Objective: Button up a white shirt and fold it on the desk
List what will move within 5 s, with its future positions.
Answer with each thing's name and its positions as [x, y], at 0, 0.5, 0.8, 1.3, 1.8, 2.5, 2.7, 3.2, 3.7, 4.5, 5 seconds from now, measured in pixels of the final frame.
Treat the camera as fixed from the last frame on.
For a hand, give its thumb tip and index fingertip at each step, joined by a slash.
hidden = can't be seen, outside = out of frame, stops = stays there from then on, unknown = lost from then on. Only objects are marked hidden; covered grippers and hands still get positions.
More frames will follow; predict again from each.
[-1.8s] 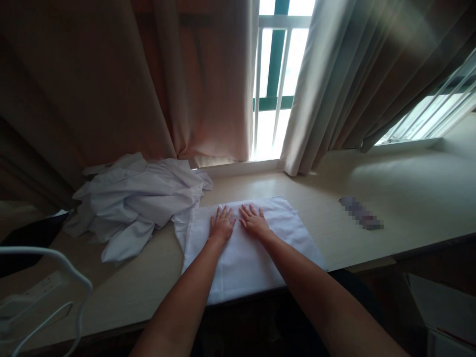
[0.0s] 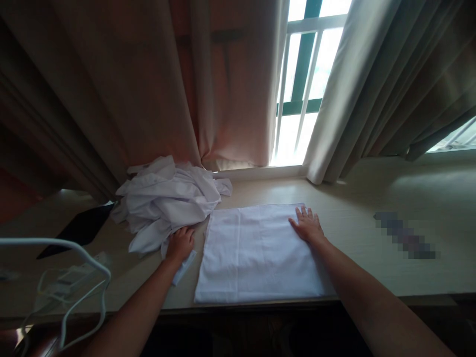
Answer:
white shirt: [259, 254] [263, 261] [273, 268] [268, 292] [270, 307] [345, 287] [345, 275] [336, 263] [336, 260] [332, 258] [308, 254]
left hand: [195, 236]/[197, 229] [220, 239]/[218, 238] [222, 246]/[221, 241] [211, 261]/[220, 261] [204, 276]/[207, 269] [258, 210]/[249, 216] [290, 203]/[280, 206] [325, 213]/[321, 214] [335, 215]/[332, 220] [326, 257]/[328, 245] [321, 259]/[323, 246]

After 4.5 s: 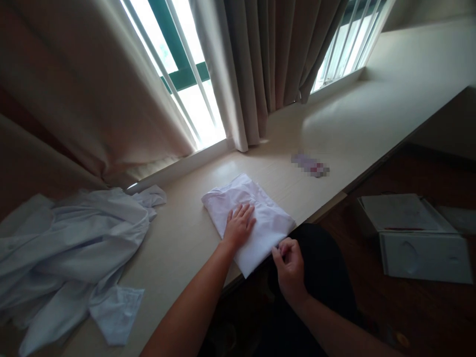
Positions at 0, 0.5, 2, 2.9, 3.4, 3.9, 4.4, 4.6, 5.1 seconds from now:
white shirt: [248, 223] [243, 222] [212, 243] [213, 242] [219, 240] [219, 241] [218, 245] stops
left hand: [255, 219]/[256, 207] [252, 223]/[253, 210] [192, 313]/[169, 297] [200, 287]/[184, 266] [209, 267]/[193, 251] [210, 264]/[194, 249] [204, 261]/[194, 245] [202, 246]/[193, 233] unknown
right hand: [274, 247]/[280, 251] [255, 229]/[257, 210] unknown

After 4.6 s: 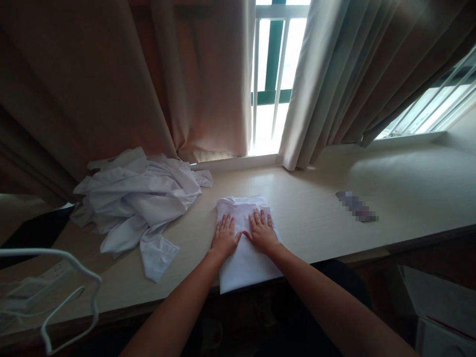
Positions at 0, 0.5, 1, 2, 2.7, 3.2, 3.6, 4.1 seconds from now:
white shirt: [247, 243] [247, 242] [247, 241] [242, 261] [240, 255] [239, 238] stops

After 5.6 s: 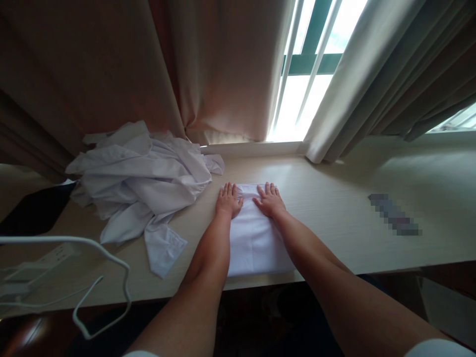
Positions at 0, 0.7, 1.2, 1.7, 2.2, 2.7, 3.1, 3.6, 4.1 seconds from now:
white shirt: [254, 231] [254, 231] [254, 231] [254, 231] [254, 231] [254, 231] [254, 231] [255, 266] [257, 265]

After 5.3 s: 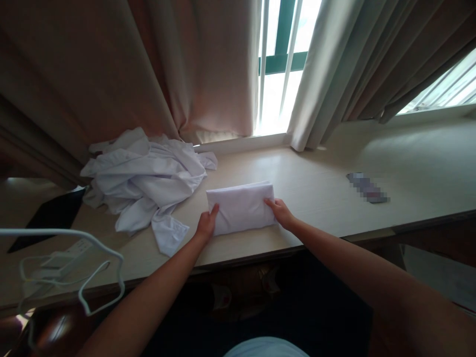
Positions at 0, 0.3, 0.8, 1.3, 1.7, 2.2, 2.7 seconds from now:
left hand: [219, 206]/[222, 218] [219, 202]/[221, 213] [218, 202]/[213, 206] [241, 207]/[237, 195] unknown

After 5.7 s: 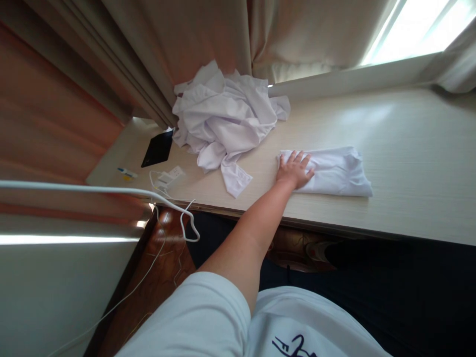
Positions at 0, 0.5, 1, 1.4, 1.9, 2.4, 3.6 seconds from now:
white shirt: [327, 172] [327, 172] [327, 172] [327, 172] [327, 172] [328, 171] [429, 108]
left hand: [314, 168]/[312, 155] [314, 168]/[312, 155] [316, 167]/[314, 153] [318, 166]/[315, 152] [316, 166]/[315, 151] [292, 168]/[297, 158] [286, 179]/[290, 167]

